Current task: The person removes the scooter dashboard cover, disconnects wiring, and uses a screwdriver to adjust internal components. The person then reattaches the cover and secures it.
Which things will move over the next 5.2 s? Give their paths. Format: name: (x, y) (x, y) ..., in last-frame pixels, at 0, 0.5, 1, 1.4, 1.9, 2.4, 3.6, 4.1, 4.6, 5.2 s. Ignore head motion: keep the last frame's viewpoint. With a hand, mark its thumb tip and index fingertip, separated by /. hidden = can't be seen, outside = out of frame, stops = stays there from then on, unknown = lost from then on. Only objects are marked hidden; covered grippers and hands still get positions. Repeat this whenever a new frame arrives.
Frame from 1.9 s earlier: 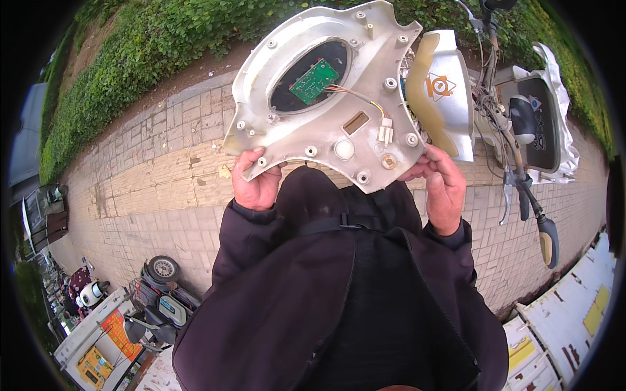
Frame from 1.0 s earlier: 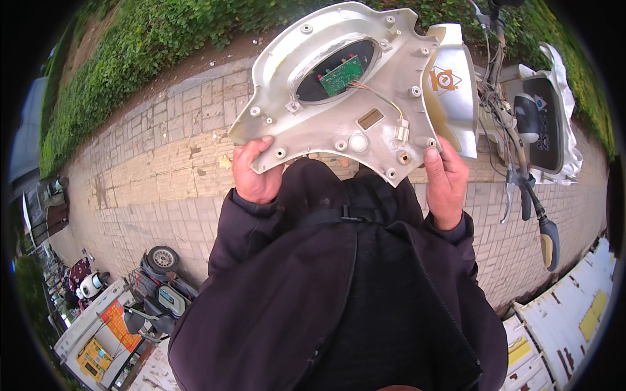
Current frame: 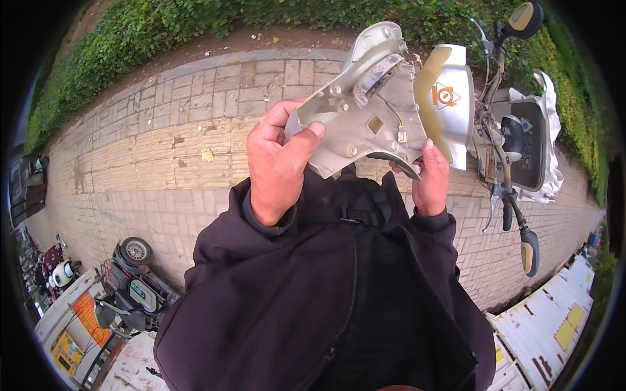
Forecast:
silver dashboard cover with green circuit board: (364, 109) (367, 107) (362, 103) (354, 98) (329, 69) (324, 69) (301, 75) (315, 68) (327, 77) (318, 79)
left hand: (317, 126)/(317, 101) (313, 136)/(317, 109) (277, 124)/(287, 103) (274, 114)/(286, 99) (244, 103)/(262, 85) (236, 109)/(253, 89) (242, 117)/(246, 94) (252, 119)/(251, 95) (254, 128)/(256, 103) (234, 123)/(233, 102)
right hand: (430, 142)/(409, 143) (425, 142)/(406, 146) (432, 146)/(413, 142) (479, 149)/(472, 135) (342, 244)/(341, 207) (352, 207)/(354, 183) (389, 250)/(409, 225) (393, 143)/(390, 149) (383, 157)/(381, 165) (447, 184)/(439, 192)

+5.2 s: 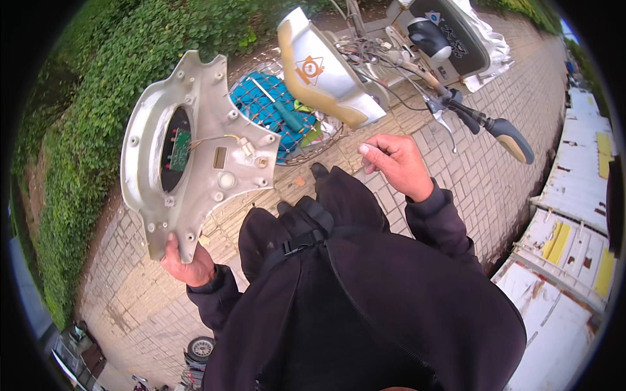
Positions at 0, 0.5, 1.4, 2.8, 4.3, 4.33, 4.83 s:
silver dashboard cover with green circuit board: (199, 154) (195, 135) (199, 154) (232, 217) (248, 215) (250, 215) (273, 201)
teal-handled screwdriver: (279, 108) (279, 108) (279, 108) (280, 207) (257, 223) (263, 214) (236, 184)
left hand: (168, 236)/(159, 221) (160, 220)/(156, 204) (183, 240)/(173, 224) (214, 263)/(197, 240) (218, 257)/(208, 231) (219, 256)/(210, 232) (219, 233)/(224, 214)
right hand: (365, 149)/(368, 159) (393, 157)/(392, 156) (325, 149)/(321, 129) (330, 182)/(303, 166) (267, 183)/(248, 142) (270, 173)/(257, 133) (218, 148)/(218, 102)

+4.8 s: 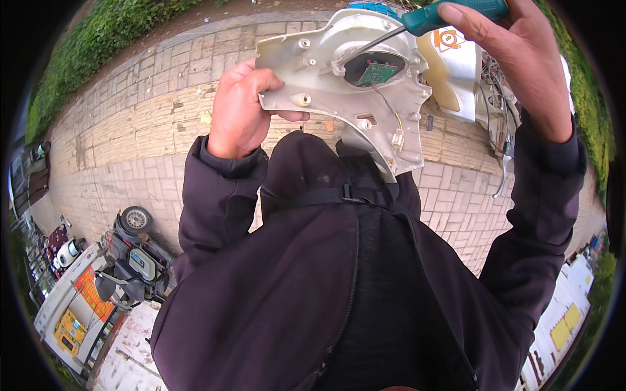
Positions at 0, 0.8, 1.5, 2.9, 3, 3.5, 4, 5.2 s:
silver dashboard cover with green circuit board: (357, 94) (365, 96) (371, 93) (372, 105) (372, 108) (375, 117) (371, 120) (346, 71)
teal-handled screwdriver: (419, 22) (388, 11) (441, 43) (431, 44) (430, 48) (426, 46) (427, 54) (499, 72)
left hand: (276, 81)/(295, 68) (276, 73)/(285, 70) (302, 81)/(322, 67) (305, 79)/(320, 74) (306, 80)/(320, 78) (304, 84)/(312, 90) (297, 90)/(307, 96) (254, 76)/(262, 68)
right hand: outside outside (472, 36)/(479, 12) (461, 39)/(460, 14) (462, 47)/(461, 20) (450, 32)/(451, 15) (456, 50)/(458, 18) (530, 87)/(529, 68)

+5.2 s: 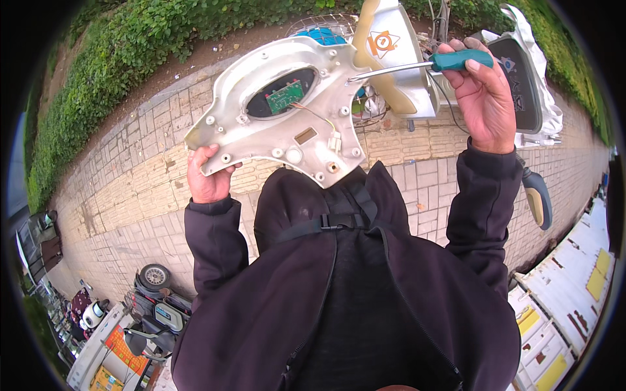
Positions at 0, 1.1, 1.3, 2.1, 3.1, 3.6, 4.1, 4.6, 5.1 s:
silver dashboard cover with green circuit board: (291, 115) (318, 60) (327, 59) (321, 38) (329, 67) (329, 63) (325, 58) stops
teal-handled screwdriver: (435, 63) (433, 71) (428, 70) (399, 65) (371, 3) outside outside outside outside
left hand: (213, 145)/(219, 134) (271, 101)/(275, 89) (285, 103)/(289, 91) (268, 79)/(289, 75) (279, 47)/(276, 57) (287, 50)/(290, 50) (290, 45)/(294, 43) (292, 43)/(295, 42) (295, 40)/(298, 40)
right hand: (474, 64)/(468, 43) (464, 69)/(459, 54) (461, 68)/(456, 53) (429, 60)/(427, 46) (383, 0)/outside outside outside outside outside

